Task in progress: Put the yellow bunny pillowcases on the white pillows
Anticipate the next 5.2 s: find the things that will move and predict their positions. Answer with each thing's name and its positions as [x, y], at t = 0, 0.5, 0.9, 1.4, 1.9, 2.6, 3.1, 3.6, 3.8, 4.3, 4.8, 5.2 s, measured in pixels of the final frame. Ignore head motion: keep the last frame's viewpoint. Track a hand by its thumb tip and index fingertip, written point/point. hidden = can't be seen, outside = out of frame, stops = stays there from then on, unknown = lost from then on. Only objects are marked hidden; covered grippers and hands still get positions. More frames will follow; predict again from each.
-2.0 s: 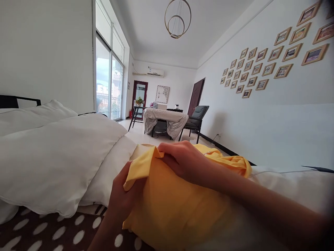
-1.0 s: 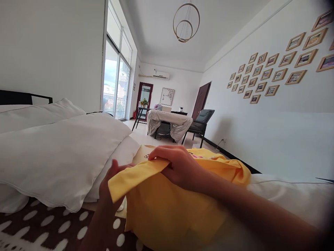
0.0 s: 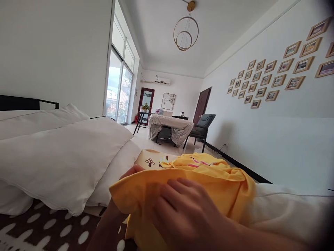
yellow pillowcase: [147, 209] [146, 216] [148, 218] [157, 217] [174, 206] [177, 203] [170, 216] [171, 216] [172, 207] [174, 209] stops
white pillow with dark trim: [274, 213] [282, 214] [282, 214] [277, 212] [278, 207] [262, 219] [267, 208] [263, 206] [261, 200] [259, 199] [265, 204] [268, 205]
right hand: [156, 197]/[163, 209] [150, 194]/[152, 199] [147, 197]/[149, 201] [150, 184]/[153, 190] [173, 168]/[170, 160] [192, 173]/[201, 183] [148, 169]/[151, 179] [149, 174]/[152, 179] [155, 160]/[155, 164] [150, 167]/[155, 165] [154, 175]/[161, 174] [157, 168]/[158, 173]

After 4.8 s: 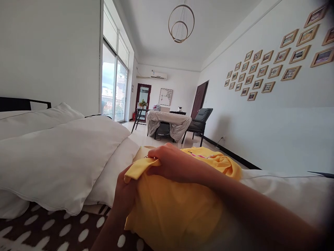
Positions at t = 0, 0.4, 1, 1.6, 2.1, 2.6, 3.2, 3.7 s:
yellow pillowcase: [170, 206] [171, 206] [169, 201] [167, 191] [172, 187] [164, 193] [172, 186] [163, 189]
white pillow with dark trim: [261, 195] [264, 197] [249, 195] [251, 217] [264, 225] [276, 215] [263, 223] [240, 223]
left hand: [142, 169]/[144, 167] [139, 171]/[139, 167] [143, 171]/[143, 167] [138, 159]/[136, 161] [138, 159]/[136, 162] [137, 159]/[137, 158] [142, 159]/[140, 158] [133, 157]/[131, 157]
right hand: [149, 172]/[157, 170] [152, 165]/[153, 169] [148, 161]/[152, 158] [205, 171]/[201, 169] [228, 173]/[230, 170] [193, 185]/[182, 169] [241, 158]/[235, 152] [231, 164]/[224, 161]

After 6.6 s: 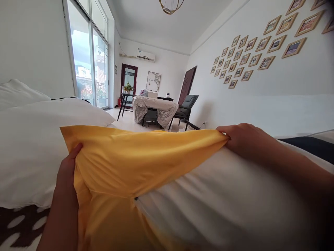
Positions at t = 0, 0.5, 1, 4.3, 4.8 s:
yellow pillowcase: [130, 174] [136, 178] [147, 181] [147, 182] [149, 184]
white pillow with dark trim: [219, 202] [206, 190] [211, 184] [216, 190] [211, 185]
right hand: [223, 143]/[219, 144] [204, 143]/[198, 144] [187, 189]/[181, 176] [178, 177]/[185, 180] [183, 165]/[187, 164]

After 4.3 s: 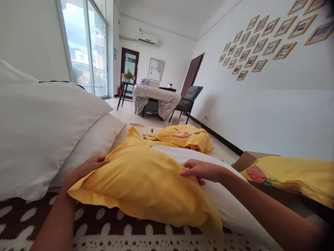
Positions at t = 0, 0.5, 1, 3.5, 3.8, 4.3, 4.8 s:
yellow pillowcase: [144, 178] [146, 178] [145, 177] [144, 177] [143, 175] [137, 177] [124, 181]
white pillow with dark trim: [222, 192] [214, 183] [202, 180] [257, 212] [264, 207] [279, 200] [235, 193]
right hand: [178, 174]/[186, 178] [184, 160]/[188, 159] [180, 153]/[181, 152] [190, 142]/[198, 146] [221, 146]/[222, 152] [181, 139]/[165, 121] [86, 126]/[82, 130]

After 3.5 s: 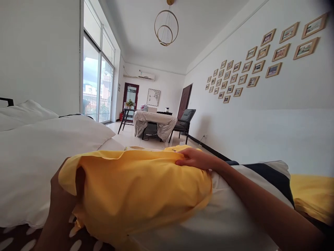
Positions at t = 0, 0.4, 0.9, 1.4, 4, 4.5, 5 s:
yellow pillowcase: [141, 192] [140, 188] [135, 189] [126, 195] [117, 202] [124, 200] [125, 197]
white pillow with dark trim: [222, 213] [220, 205] [220, 195] [200, 196] [191, 195] [196, 193] [198, 193]
left hand: [83, 169]/[78, 172] [74, 160]/[74, 175] [72, 160]/[74, 180] [60, 160]/[69, 166] unknown
right hand: [176, 161]/[184, 165] [196, 163]/[202, 168] [164, 158]/[153, 147] [103, 152]/[99, 155] [95, 164]/[88, 150] [86, 171]/[88, 176] [92, 153]/[93, 158]

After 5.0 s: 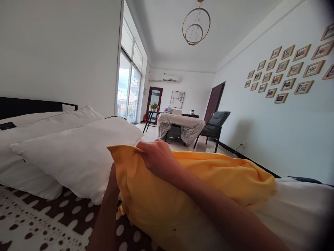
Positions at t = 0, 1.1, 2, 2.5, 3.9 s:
yellow pillowcase: [172, 199] [176, 178] [184, 180] [198, 180] [191, 199]
white pillow with dark trim: [277, 220] [251, 217] [258, 227] [283, 232] outside
right hand: [141, 151]/[141, 155] [179, 119]/[180, 124] [198, 114]/[198, 118] [202, 107]/[202, 113] [244, 184]/[237, 182]

